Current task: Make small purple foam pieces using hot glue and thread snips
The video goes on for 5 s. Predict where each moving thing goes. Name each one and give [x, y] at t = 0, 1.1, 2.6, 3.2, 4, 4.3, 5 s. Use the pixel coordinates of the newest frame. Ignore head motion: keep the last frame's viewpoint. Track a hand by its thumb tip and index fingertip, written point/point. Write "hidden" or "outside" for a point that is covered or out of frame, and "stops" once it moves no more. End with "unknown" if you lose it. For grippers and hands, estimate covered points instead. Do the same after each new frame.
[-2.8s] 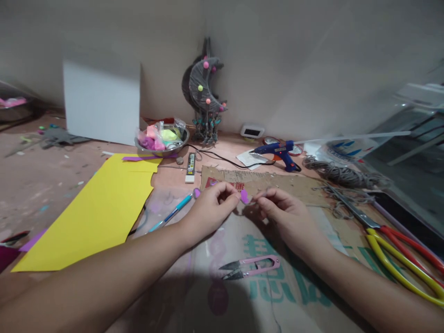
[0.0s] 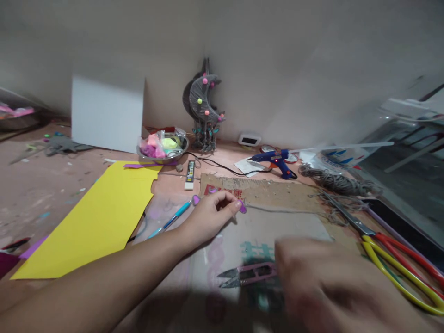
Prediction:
left hand: [243, 203]/[239, 211] [246, 210]/[241, 217] [241, 205]/[241, 204] [239, 202]/[241, 194] [247, 209]/[245, 212] [247, 214]/[246, 216] [245, 210]/[242, 213]
right hand: [283, 285]/[298, 309] [253, 204]/[251, 216] [250, 210]/[249, 212] [249, 210]/[248, 213] [253, 207]/[248, 206] [252, 209]/[249, 210] [264, 195]/[269, 203]

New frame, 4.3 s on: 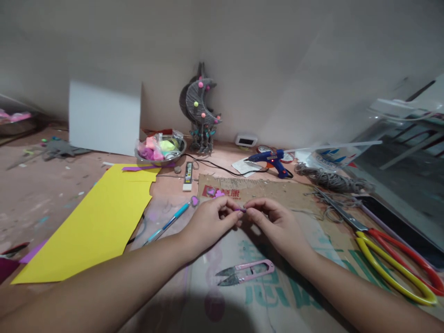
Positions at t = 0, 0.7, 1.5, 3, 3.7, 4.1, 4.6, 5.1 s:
left hand: [243, 213]/[243, 215] [241, 209]/[239, 212] [240, 206]/[238, 210] [239, 206]/[242, 210] [242, 207]/[240, 206] [240, 211]/[241, 216] [239, 211]/[242, 216] [227, 192]/[226, 196]
right hand: [248, 208]/[245, 209] [259, 194]/[265, 202] [263, 194]/[263, 211] [243, 209]/[245, 215] [247, 206]/[248, 212] [244, 209]/[245, 211] [245, 209]/[247, 213] [252, 205]/[254, 210]

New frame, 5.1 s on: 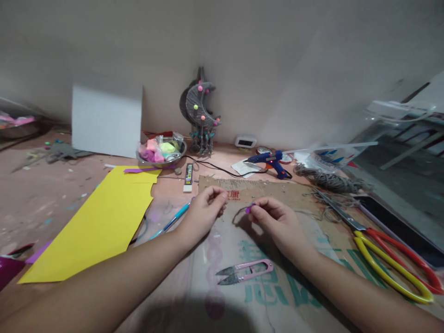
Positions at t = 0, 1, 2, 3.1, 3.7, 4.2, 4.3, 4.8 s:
small purple foam piece with grey yarn: [248, 210] [242, 209] [239, 212] stops
left hand: [227, 193]/[226, 197] [240, 211]/[240, 213] [235, 203]/[238, 208] [238, 208]/[240, 213] [238, 210]/[239, 216] [239, 207]/[239, 212] [240, 207]/[239, 213] [238, 205]/[237, 210]
right hand: [251, 206]/[253, 211] [245, 210]/[245, 213] [243, 211]/[244, 216] [243, 211]/[244, 217] [242, 213]/[241, 217] [244, 210]/[241, 214] [242, 212]/[242, 216] [245, 209]/[244, 215]

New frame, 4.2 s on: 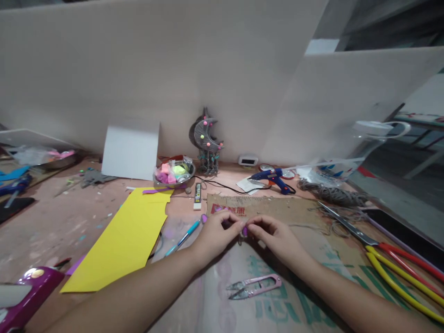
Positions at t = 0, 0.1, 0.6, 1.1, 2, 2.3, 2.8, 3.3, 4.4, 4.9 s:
left hand: [244, 223]/[244, 228] [244, 223]/[244, 229] [243, 221]/[243, 226] [245, 225]/[243, 230] [242, 219]/[242, 224] [231, 210]/[233, 227] [239, 217]/[241, 218] [245, 226]/[246, 232] stops

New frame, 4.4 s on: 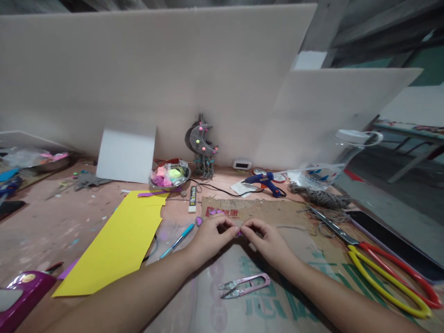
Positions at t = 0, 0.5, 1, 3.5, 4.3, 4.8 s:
small purple foam piece with grey yarn: [239, 232] [239, 230] [237, 224] [238, 222] stops
blue hot glue gun: [264, 179] [264, 179] [264, 179] [285, 219] [272, 234] [274, 238]
left hand: [239, 228]/[238, 232] [236, 226]/[236, 232] [233, 221]/[233, 227] [232, 225]/[234, 230] stops
right hand: [242, 227]/[242, 234] [243, 225]/[240, 229] [245, 223]/[242, 229] [275, 223]/[274, 227] [265, 243]/[273, 247] [263, 245]/[272, 246]

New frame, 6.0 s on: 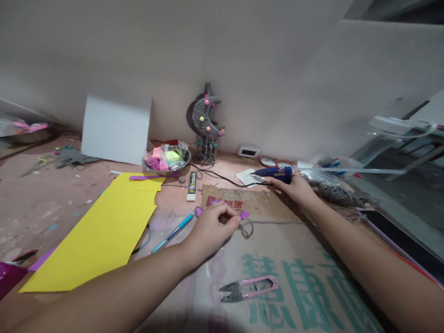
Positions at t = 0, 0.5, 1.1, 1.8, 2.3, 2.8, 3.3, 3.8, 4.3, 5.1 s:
small purple foam piece with grey yarn: [244, 215] [244, 216] [244, 214] [247, 225] [248, 223] [247, 225] [246, 220] [250, 222] [246, 230] [244, 224]
left hand: [238, 219]/[239, 225] [238, 218]/[239, 224] [238, 216]/[238, 222] [239, 227]/[240, 233] [239, 226]/[241, 231] [240, 227]/[242, 232] [240, 224]/[241, 229] [246, 226]/[247, 232] [244, 226]/[245, 232] [241, 220]/[241, 227]
right hand: [271, 180]/[276, 183] [288, 190]/[289, 177] [251, 230]/[244, 208] [255, 221]/[255, 222] [252, 228]/[247, 218] [250, 225]/[250, 227] [257, 219]/[253, 220] [255, 221]/[253, 226] [251, 227]/[249, 233] [263, 216]/[261, 213]

